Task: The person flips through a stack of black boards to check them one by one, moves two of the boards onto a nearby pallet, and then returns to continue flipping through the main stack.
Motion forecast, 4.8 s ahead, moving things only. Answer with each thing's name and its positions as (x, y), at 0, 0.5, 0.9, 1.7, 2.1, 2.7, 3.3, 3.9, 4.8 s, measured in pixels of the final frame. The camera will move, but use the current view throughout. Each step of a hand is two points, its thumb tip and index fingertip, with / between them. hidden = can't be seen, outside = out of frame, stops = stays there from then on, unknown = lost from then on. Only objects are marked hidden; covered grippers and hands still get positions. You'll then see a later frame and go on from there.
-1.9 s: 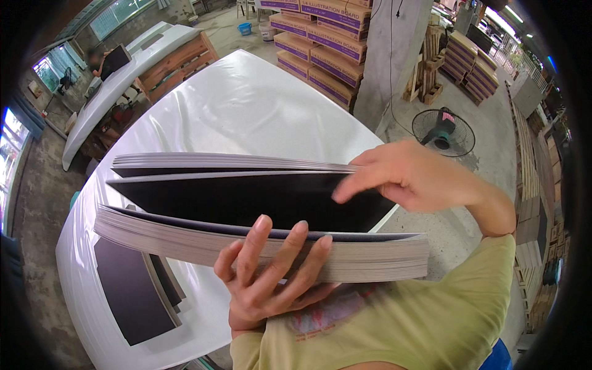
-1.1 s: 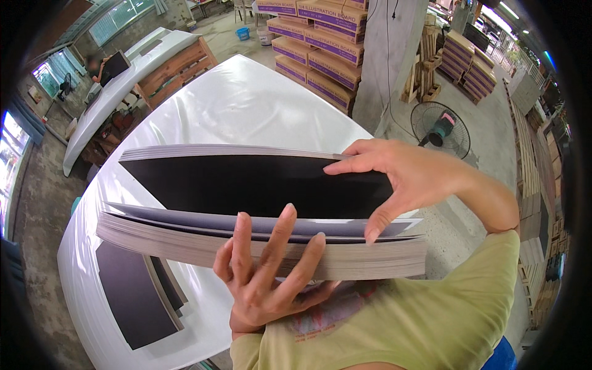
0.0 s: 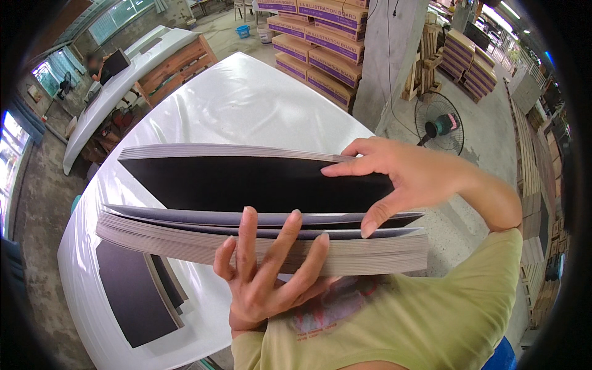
left hand: (342, 281)/(317, 242) (336, 275)/(320, 249) (337, 277)/(316, 246) (338, 269)/(323, 242) (342, 277)/(316, 246) (337, 275)/(324, 248) (337, 276)/(321, 250) (337, 281)/(323, 256) (334, 274)/(329, 253)
right hand: (369, 237)/(336, 171) (361, 179)/(339, 172) (362, 199)/(345, 185) (373, 234)/(344, 182) (365, 189)/(348, 183) (374, 251)/(338, 169) (371, 222)/(342, 181) (370, 234)/(345, 184) (377, 215)/(360, 199)

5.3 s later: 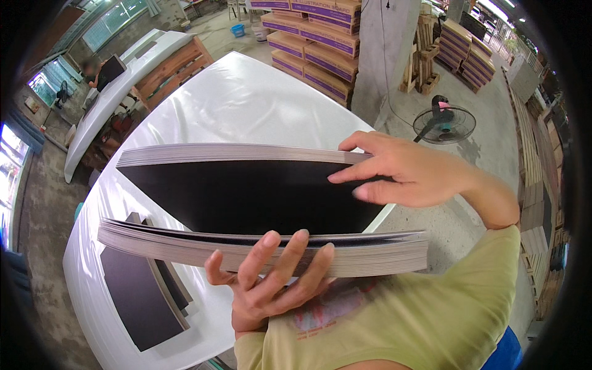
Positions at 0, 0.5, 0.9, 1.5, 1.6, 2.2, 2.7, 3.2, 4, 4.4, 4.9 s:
left hand: (337, 280)/(323, 257) (332, 281)/(321, 258) (333, 277)/(327, 257) (335, 278)/(332, 258) (335, 276)/(332, 256) (336, 280)/(323, 257) (332, 272)/(329, 254) (331, 273)/(330, 259) (327, 272)/(329, 260) stops
right hand: (364, 205)/(343, 178) (377, 242)/(343, 165) (376, 240)/(345, 165) (376, 196)/(347, 191) (369, 205)/(346, 189) (376, 244)/(341, 174) (377, 199)/(358, 198) (384, 240)/(353, 188) (380, 250)/(340, 165) (380, 245)/(340, 172) (378, 210)/(344, 186)

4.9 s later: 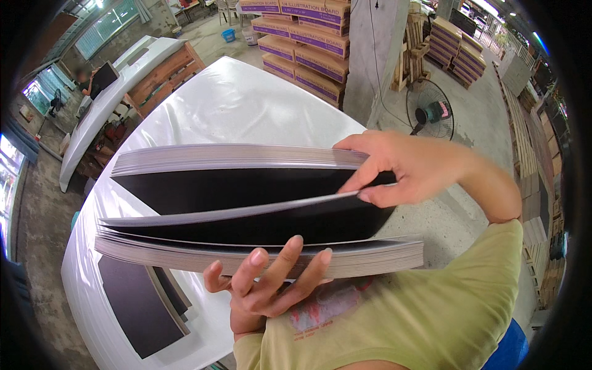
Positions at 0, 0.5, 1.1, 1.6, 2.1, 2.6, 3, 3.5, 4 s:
left hand: (322, 270)/(324, 256) (330, 274)/(324, 257) (323, 272)/(321, 257) (327, 276)/(322, 256) (331, 276)/(316, 254) (330, 282)/(319, 261) (329, 278)/(319, 264) (314, 270)/(320, 266) (330, 276)/(319, 262)
right hand: (371, 204)/(337, 182) (374, 261)/(334, 176) (366, 195)/(336, 190) (372, 260)/(335, 178) (373, 252)/(335, 174) (368, 236)/(336, 183) (364, 200)/(341, 193) (370, 254)/(341, 186) (369, 200)/(342, 196)

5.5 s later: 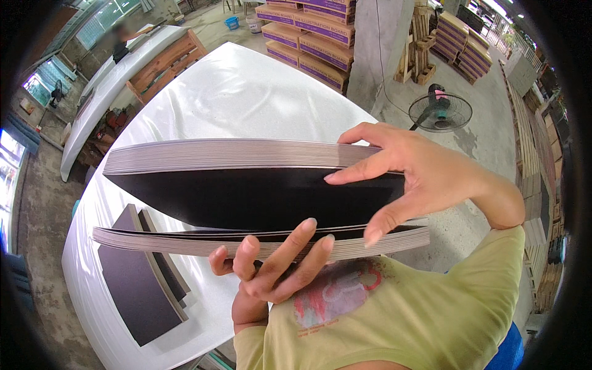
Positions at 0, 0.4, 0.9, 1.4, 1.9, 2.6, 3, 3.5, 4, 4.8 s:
right hand: (370, 236)/(344, 175) (379, 243)/(340, 178) (365, 199)/(340, 174) (381, 242)/(332, 166) (373, 217)/(332, 159) (385, 245)/(335, 174) (384, 244)/(333, 173) (379, 233)/(337, 169) (372, 187)/(346, 184) (386, 243)/(339, 172)

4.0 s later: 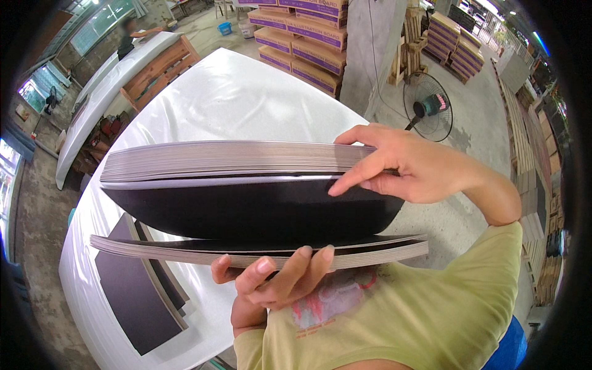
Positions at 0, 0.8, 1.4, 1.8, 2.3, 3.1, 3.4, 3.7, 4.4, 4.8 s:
left hand: (319, 257)/(324, 254) (321, 253)/(325, 249) (321, 250)/(327, 248) (319, 264)/(326, 257) (320, 258)/(326, 258) (324, 263)/(327, 262) (323, 262)/(328, 262) (321, 262)/(328, 266) stops
right hand: (369, 190)/(343, 189) (385, 245)/(336, 177) (376, 237)/(342, 188) (388, 247)/(338, 180) (380, 237)/(337, 172) (387, 251)/(333, 180) (387, 253)/(334, 183) (383, 243)/(336, 179) (389, 264)/(339, 193) (390, 259)/(339, 191)

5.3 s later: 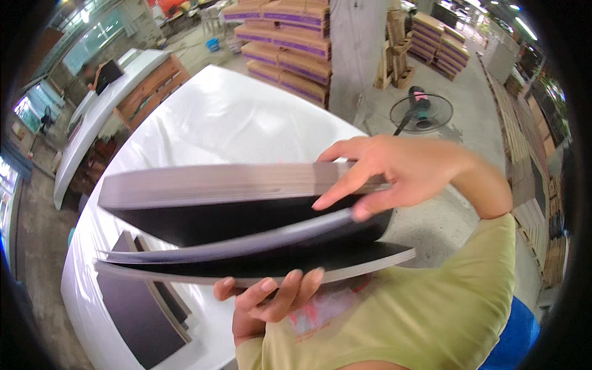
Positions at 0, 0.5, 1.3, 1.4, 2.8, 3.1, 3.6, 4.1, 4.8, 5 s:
stack of black boards: (253, 224) (260, 216) (269, 150) (273, 142) (380, 172) (380, 172) (420, 169) (353, 126) (232, 198) (233, 193)
left hand: (306, 271)/(320, 268) (301, 256)/(294, 249) (286, 176)/(265, 170) (284, 157)/(265, 153) (341, 114)/(329, 122) (343, 114)/(323, 122) (383, 99)/(362, 112) (194, 142)/(212, 146) (152, 248)/(151, 235) (155, 250)/(152, 218)
right hand: (367, 229)/(325, 204) (348, 201)/(314, 186) (301, 115)/(320, 96) (305, 105)/(323, 87) (439, 176)/(440, 182) (433, 184)/(432, 192) (474, 205)/(477, 207) (472, 163)/(480, 146) (362, 140)/(349, 122) (376, 140)/(357, 122)

